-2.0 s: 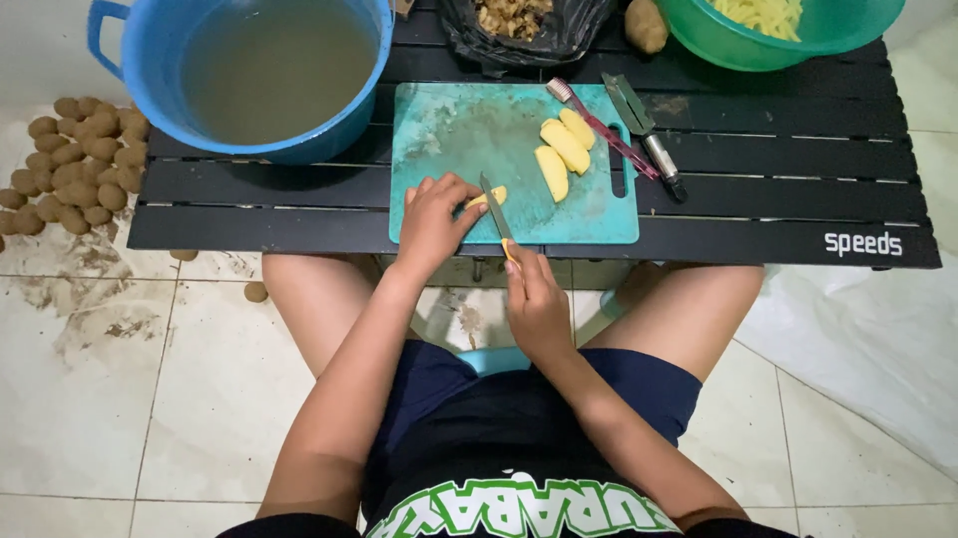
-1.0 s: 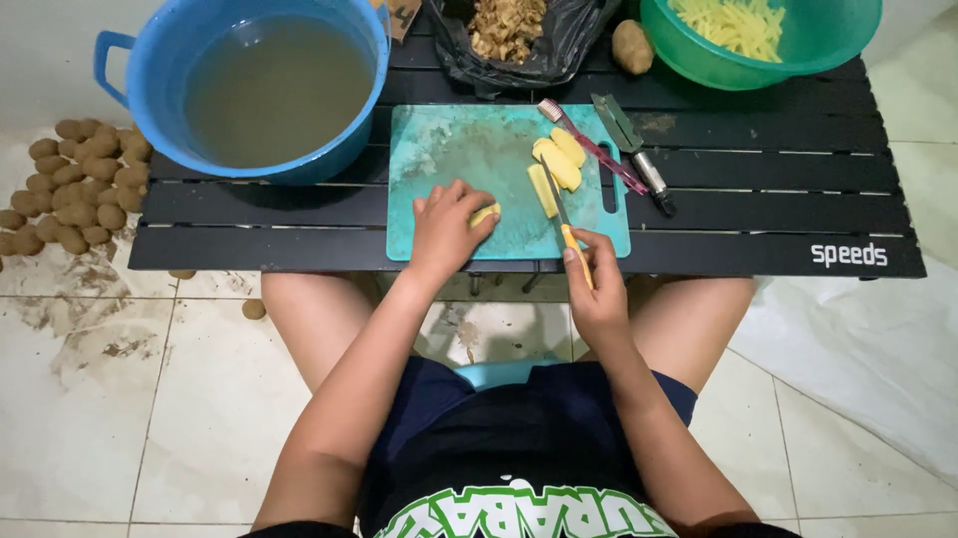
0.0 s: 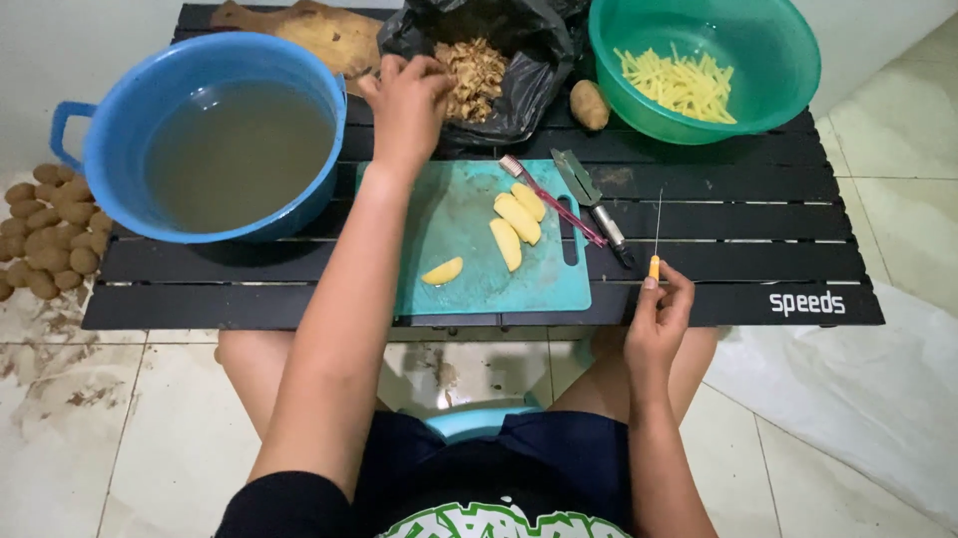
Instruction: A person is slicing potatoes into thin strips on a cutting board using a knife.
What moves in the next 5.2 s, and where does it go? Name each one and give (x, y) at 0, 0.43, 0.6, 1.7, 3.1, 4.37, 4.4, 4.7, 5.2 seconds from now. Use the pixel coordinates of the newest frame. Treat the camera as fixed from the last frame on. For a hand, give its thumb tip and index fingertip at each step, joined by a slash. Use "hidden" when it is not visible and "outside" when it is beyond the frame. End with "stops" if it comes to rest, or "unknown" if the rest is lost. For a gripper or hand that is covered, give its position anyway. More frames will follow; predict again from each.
knife with orange handle: (656, 248) (619, 251) (600, 257) (478, 288) (489, 321) (466, 285) (466, 284) (476, 303) (482, 306)
small peeled potato slice: (442, 272) (442, 272) (447, 266) (456, 261) stops
left hand: (453, 90)/(453, 83) (464, 244)/(449, 225) (452, 283)/(439, 256) (455, 271)/(448, 259) (456, 271)/(449, 261) (451, 268)/(446, 263) stops
right hand: (653, 284)/(660, 266) (629, 285)/(630, 268) (608, 288)/(608, 270) (497, 321)/(489, 300) (505, 371)/(506, 345) (474, 321)/(474, 289) (473, 319)/(474, 284) (486, 342)/(482, 320) (495, 347)/(493, 326)

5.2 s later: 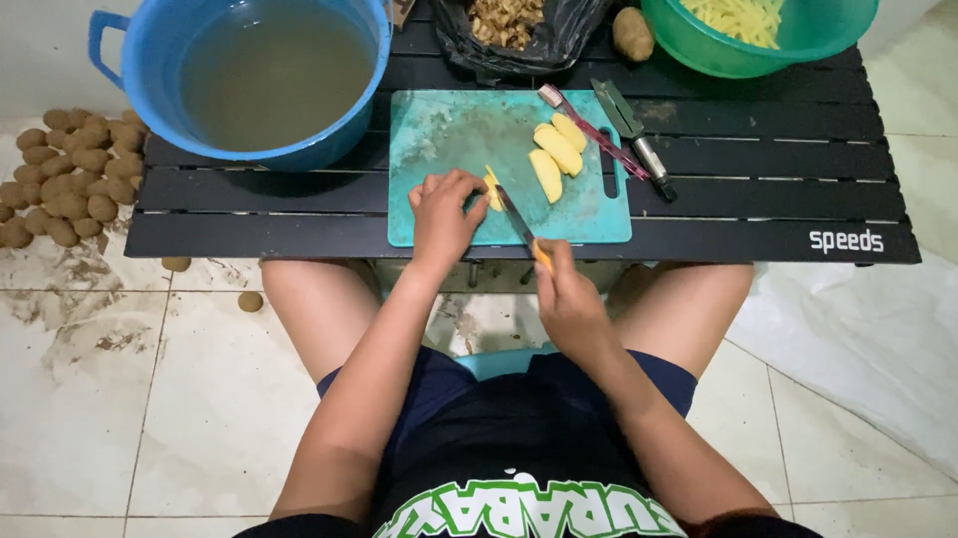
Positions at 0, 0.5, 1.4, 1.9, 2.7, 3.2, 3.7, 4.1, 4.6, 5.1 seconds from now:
knife with orange handle: (525, 233) (511, 228) (530, 256) (555, 220) (543, 228) (543, 224) (540, 219) (586, 215) (661, 207) (787, 169)
small peeled potato slice: (493, 190) (492, 190) (494, 190) (495, 187) (499, 182) (497, 175) (490, 165) (495, 172) (517, 115) (682, 23)
left hand: (486, 199)/(484, 195) (486, 203)/(483, 199) (482, 202)/(481, 199) (488, 205)/(482, 196) (480, 175)/(474, 169) (503, 179)/(497, 171) (493, 178)/(485, 163) (489, 186)/(487, 172) (515, 127)/(522, 123) (679, 25)/(668, 33)
right hand: (539, 272)/(536, 253) (524, 260)/(516, 242) (539, 294)/(538, 277) (574, 234)/(569, 221) (560, 239)/(556, 228) (558, 236)/(554, 225) (558, 231)/(552, 219) (602, 234)/(599, 221) (678, 233)/(678, 218) (784, 192)/(793, 187)

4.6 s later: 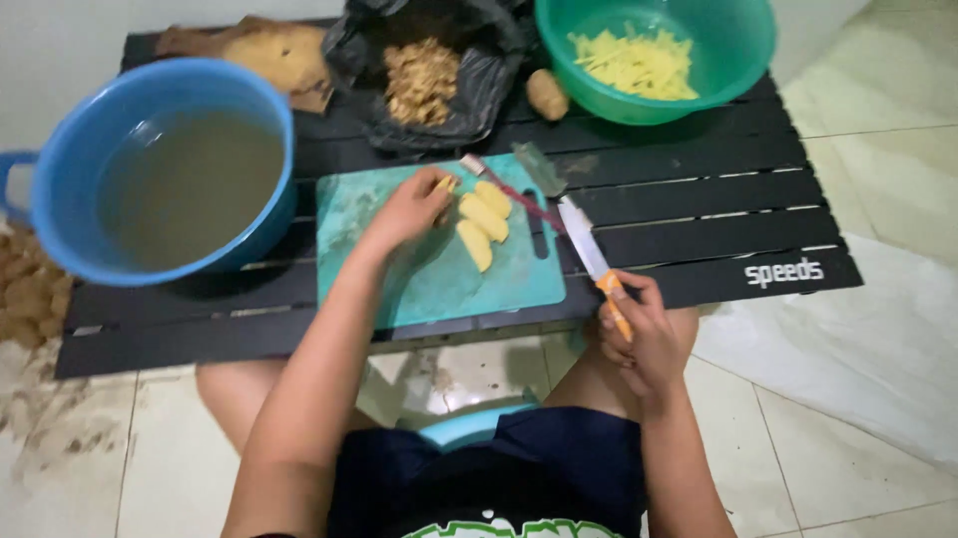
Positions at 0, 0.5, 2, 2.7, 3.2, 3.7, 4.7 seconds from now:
knife with orange handle: (596, 265) (721, 211) (749, 193) (759, 196) (821, 226) (804, 235) (555, 283)
small peeled potato slice: (448, 184) (610, 71) hidden hidden hidden hidden hidden
long peeled potato slice: (474, 244) (474, 244) (474, 244) (474, 244) (474, 244) (474, 244) (483, 222)
green plastic basin: (656, 40) (656, 40) (656, 40) (679, 18) (685, 71) (681, 107) (675, 124)
left hand: (446, 196)/(455, 190) (608, 73)/(599, 82) (638, 56)/(645, 21) (632, 92)/(638, 94) (628, 159)/(646, 158) (639, 207)/(653, 204) (494, 240)/(470, 210)
right hand: (614, 290)/(615, 273) (720, 235)/(730, 229) (748, 220)/(756, 209) (758, 222)/(766, 218) (812, 254)/(820, 250) (791, 270)/(804, 262) (572, 312)/(572, 287)

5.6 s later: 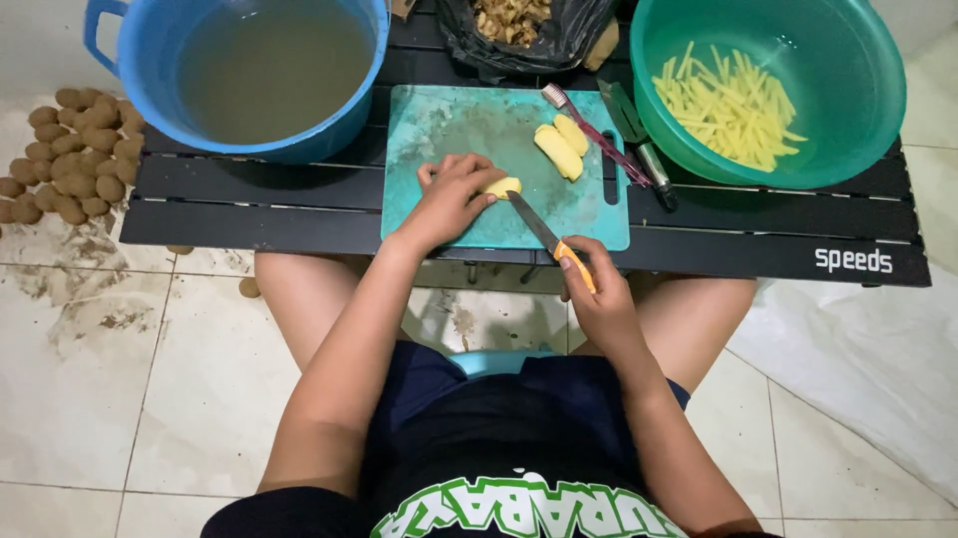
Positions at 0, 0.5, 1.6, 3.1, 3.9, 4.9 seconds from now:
knife with orange handle: (551, 242) (552, 243) (535, 256) (513, 255) (544, 258) (616, 233)
left hand: (492, 199)/(504, 181) (494, 196)/(503, 181) (496, 210)/(493, 184) (501, 212)/(491, 182) (496, 207)/(487, 184) (534, 107)/(530, 107)
right hand: (568, 262)/(562, 242) (569, 262)/(562, 245) (544, 278)/(540, 259) (511, 286)/(509, 268) (537, 291)/(542, 269) (612, 258)/(615, 236)

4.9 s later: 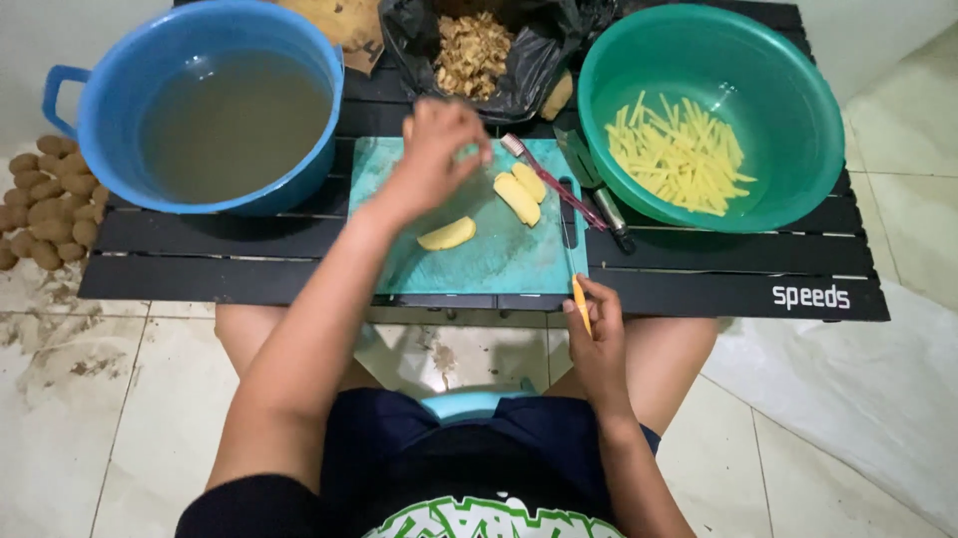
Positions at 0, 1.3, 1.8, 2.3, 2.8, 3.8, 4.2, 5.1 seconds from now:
knife with orange handle: (575, 278) (555, 280) (549, 288) (541, 291) (543, 301) (536, 303) (530, 303) (495, 295)
left hand: (489, 160)/(484, 159) (416, 62)/(438, 40) (433, 61)/(422, 33) (414, 63)/(431, 15) (445, 171)/(475, 135) (460, 134)/(485, 79) (447, 140)/(462, 94) (438, 250)/(444, 234)
right hand: (572, 304)/(575, 280) (553, 308)/(553, 283) (548, 319)/(548, 292) (540, 325)/(544, 294) (541, 334)/(545, 304) (537, 336)/(543, 310) (532, 336)/(536, 308) (509, 315)/(508, 294)

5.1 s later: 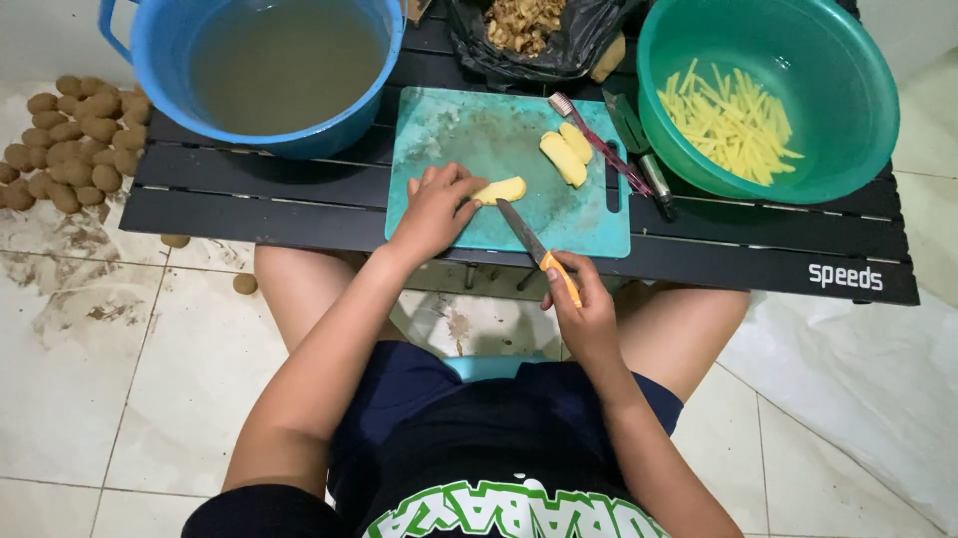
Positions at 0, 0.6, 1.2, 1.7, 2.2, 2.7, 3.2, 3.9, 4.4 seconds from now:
knife with orange handle: (539, 253) (531, 249) (529, 249) (533, 249) (535, 248) (533, 248) (532, 247) (520, 260) (517, 262)
right hand: (553, 273)/(551, 253) (548, 271)/(544, 255) (543, 274)/(542, 259) (548, 275)/(543, 254) (551, 274)/(546, 254) (551, 272)/(546, 252) (546, 272)/(544, 253) (527, 285)/(522, 266) (523, 292)/(518, 272)

